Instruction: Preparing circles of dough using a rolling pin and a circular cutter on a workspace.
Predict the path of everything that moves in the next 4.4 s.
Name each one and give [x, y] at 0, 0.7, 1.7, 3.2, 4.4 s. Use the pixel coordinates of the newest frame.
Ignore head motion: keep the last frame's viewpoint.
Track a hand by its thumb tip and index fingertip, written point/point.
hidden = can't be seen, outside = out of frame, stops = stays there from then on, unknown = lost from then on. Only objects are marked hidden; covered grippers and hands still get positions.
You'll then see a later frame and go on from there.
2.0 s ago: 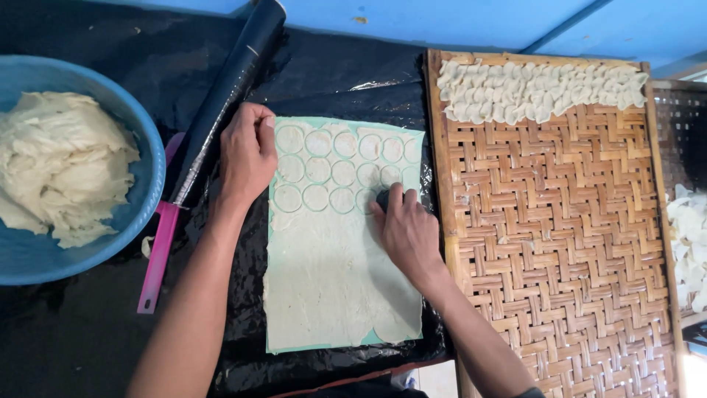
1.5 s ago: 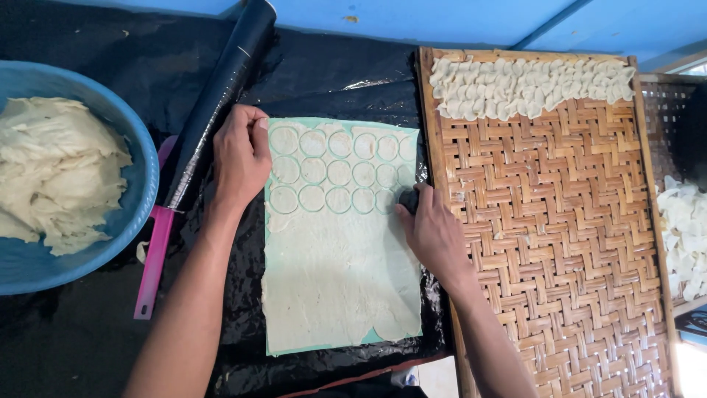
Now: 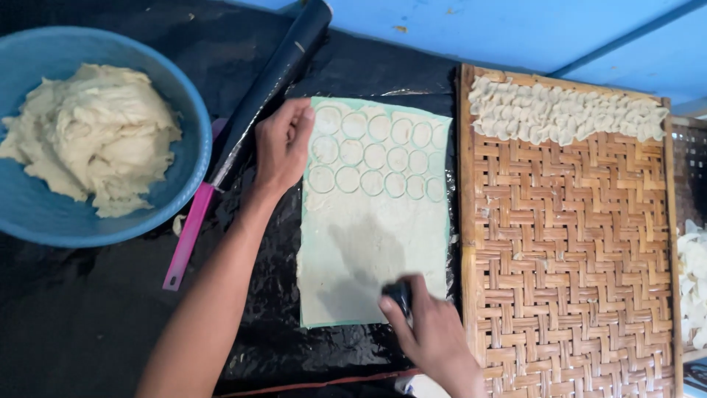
small black circular cutter: [397, 295] [316, 199] [317, 227] [345, 199] [366, 205]
right hand: [384, 300]/[400, 283] [304, 206]/[333, 195] [305, 238]/[327, 209] [331, 207]/[357, 193] [357, 209]/[380, 198]

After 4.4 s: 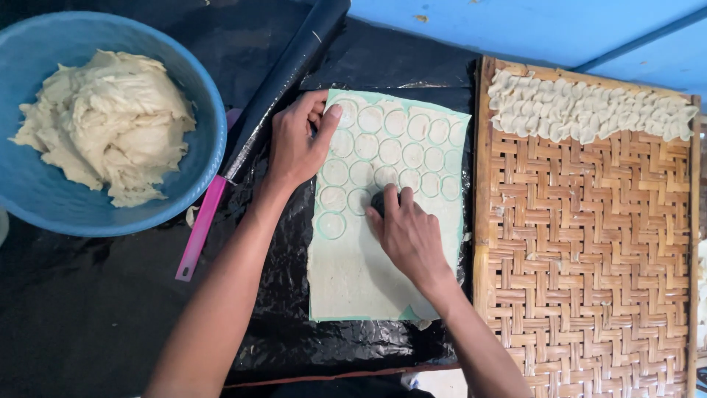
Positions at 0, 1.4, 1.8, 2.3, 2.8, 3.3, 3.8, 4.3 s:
small black circular cutter: [379, 202] [413, 206] [433, 213] [427, 209] [460, 217] [457, 216] [448, 212] [459, 261]
right hand: [370, 206]/[394, 196] [402, 212]/[424, 206] [421, 220]/[443, 201] [414, 213]/[439, 209] [453, 226]/[471, 203] [448, 225]/[473, 199] [435, 216]/[460, 213] [453, 264]/[464, 260]

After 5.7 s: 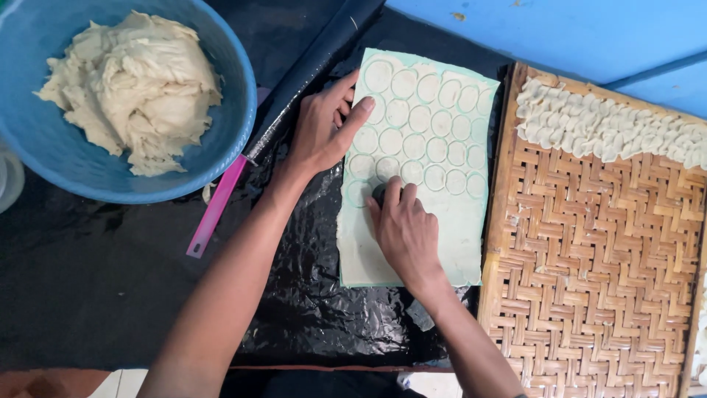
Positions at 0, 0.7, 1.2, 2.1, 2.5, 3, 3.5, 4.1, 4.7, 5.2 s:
small black circular cutter: [381, 195] [417, 201] [408, 199] [451, 274] [459, 267] [445, 206] [433, 203] [439, 207] [441, 206] [436, 204]
green mat with rolled dough sheet: [416, 171] [417, 176] [417, 176] [419, 179] [400, 150] [417, 174] [418, 172] [413, 171] [400, 164] [402, 161]
left hand: [371, 102]/[360, 70] [372, 103]/[365, 69] [372, 104]/[363, 70] [356, 127]/[356, 95] [343, 90]/[333, 54] [352, 111]/[355, 71] [355, 115]/[361, 92] [355, 118]/[359, 109] [343, 110]/[348, 97] [341, 108]/[346, 94]
right hand: [368, 201]/[395, 190] [404, 206]/[431, 189] [394, 202]/[422, 200] [445, 273]/[458, 263] [453, 267]/[466, 258] [432, 212]/[456, 192] [420, 208]/[443, 199] [427, 209]/[448, 205] [430, 216]/[450, 195] [425, 210]/[450, 199]

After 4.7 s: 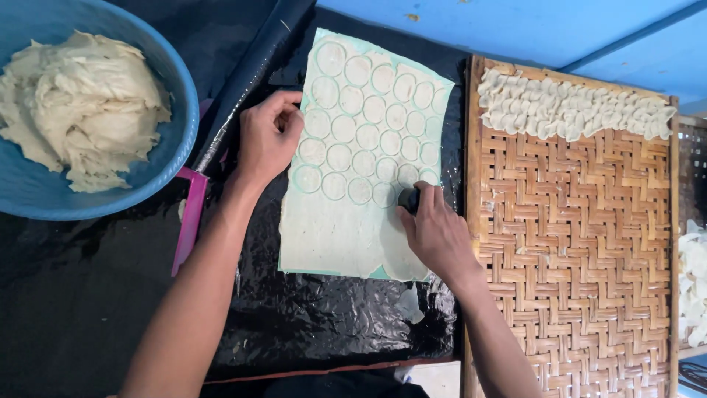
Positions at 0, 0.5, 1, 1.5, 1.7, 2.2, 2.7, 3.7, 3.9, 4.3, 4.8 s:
small black circular cutter: [410, 199] [405, 197] [446, 199] [427, 204] [425, 204] [391, 295] [394, 269] [313, 193] [312, 195] [317, 222] [315, 221]
green mat with rolled dough sheet: [365, 161] [366, 158] [366, 157] [366, 157] [367, 158] [367, 160] [372, 145] [363, 142] stops
right hand: [400, 210]/[418, 187] [395, 204]/[419, 190] [436, 202]/[455, 186] [418, 205]/[444, 207] [415, 210]/[441, 208] [386, 302]/[392, 287] [386, 273]/[406, 258] [300, 204]/[327, 185] [299, 205]/[327, 189] [307, 234]/[327, 206] [303, 234]/[327, 206]

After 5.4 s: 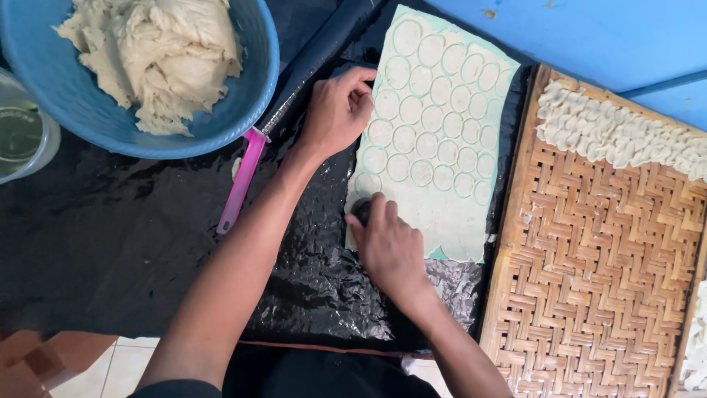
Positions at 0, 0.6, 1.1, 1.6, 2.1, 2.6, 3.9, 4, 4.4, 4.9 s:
small black circular cutter: [362, 210] [359, 238] [364, 239] [399, 204] [384, 193] [388, 194] [409, 201] [432, 199] [437, 210] [429, 201]
right hand: [349, 218]/[378, 209] [344, 246]/[375, 230] [351, 247]/[379, 236] [388, 214]/[411, 190] [370, 201]/[399, 186] [378, 201]/[403, 190] [398, 206]/[423, 202] [422, 200]/[443, 194] [424, 217]/[449, 196] [417, 204]/[444, 206]

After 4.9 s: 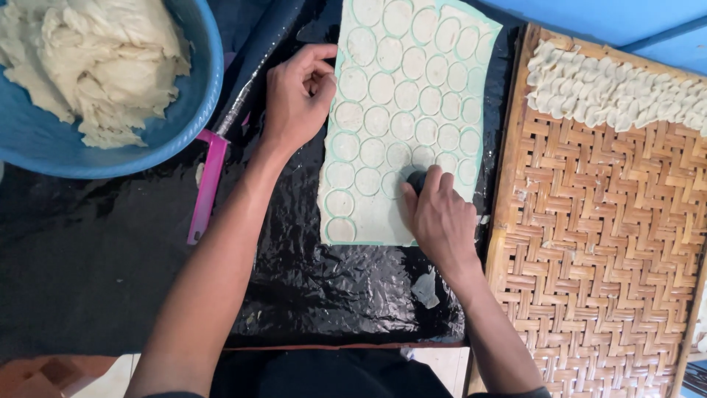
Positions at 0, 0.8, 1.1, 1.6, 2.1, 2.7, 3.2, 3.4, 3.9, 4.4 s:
small black circular cutter: [416, 181] [444, 190] [439, 186] [483, 191] [463, 192] [483, 193] [360, 212] [357, 212] [355, 212] [389, 212]
right hand: [403, 186]/[433, 185] [430, 198]/[455, 179] [425, 188]/[454, 189] [469, 192]/[494, 183] [448, 191]/[476, 198] [473, 191]/[490, 189] [349, 227]/[371, 199] [343, 224]/[369, 202] [345, 226]/[366, 201] [377, 219]/[401, 198]

